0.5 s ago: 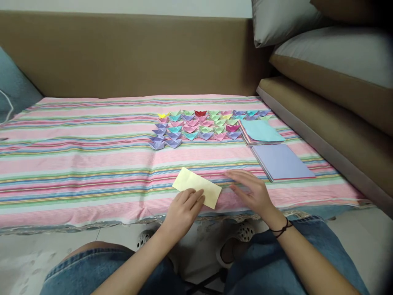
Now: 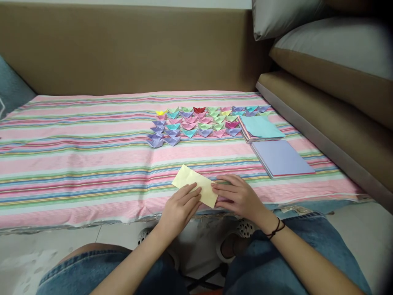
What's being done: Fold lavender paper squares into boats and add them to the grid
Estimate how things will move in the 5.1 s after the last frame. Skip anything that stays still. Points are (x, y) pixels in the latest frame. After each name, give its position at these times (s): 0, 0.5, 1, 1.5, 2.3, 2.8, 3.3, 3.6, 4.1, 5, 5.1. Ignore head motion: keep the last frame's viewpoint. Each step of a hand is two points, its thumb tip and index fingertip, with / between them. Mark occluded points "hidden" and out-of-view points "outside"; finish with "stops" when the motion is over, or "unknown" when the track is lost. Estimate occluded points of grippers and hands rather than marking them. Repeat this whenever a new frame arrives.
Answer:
left hand: (199, 204)/(205, 198) (198, 198)/(202, 194) (194, 191)/(195, 194) (193, 191)/(205, 182) (193, 191)/(205, 179) (194, 192)/(205, 178) (194, 192)/(197, 183) (195, 192)/(200, 186) (192, 190)/(204, 178) (191, 181)/(189, 163) (185, 174)/(185, 162)
right hand: (217, 203)/(211, 192) (216, 202)/(213, 190) (214, 182)/(218, 187) (213, 181)/(220, 185) (216, 184)/(216, 180) (215, 187)/(206, 189) (203, 198)/(196, 187) (205, 191)/(202, 177) (208, 200)/(201, 194) (205, 193)/(200, 190) (207, 190)/(200, 190)

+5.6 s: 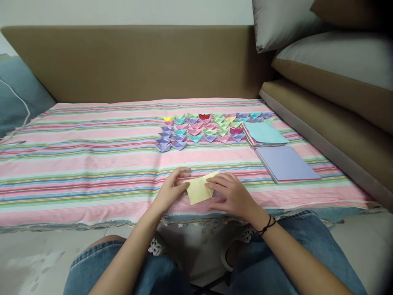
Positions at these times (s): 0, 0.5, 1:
pale yellow folded paper: (200, 188) (214, 171) (208, 187)
left hand: (192, 182)/(191, 171) (208, 191)/(204, 179) (193, 182)/(193, 178)
right hand: (208, 205)/(205, 187) (216, 181)/(213, 181) (218, 185)/(220, 169)

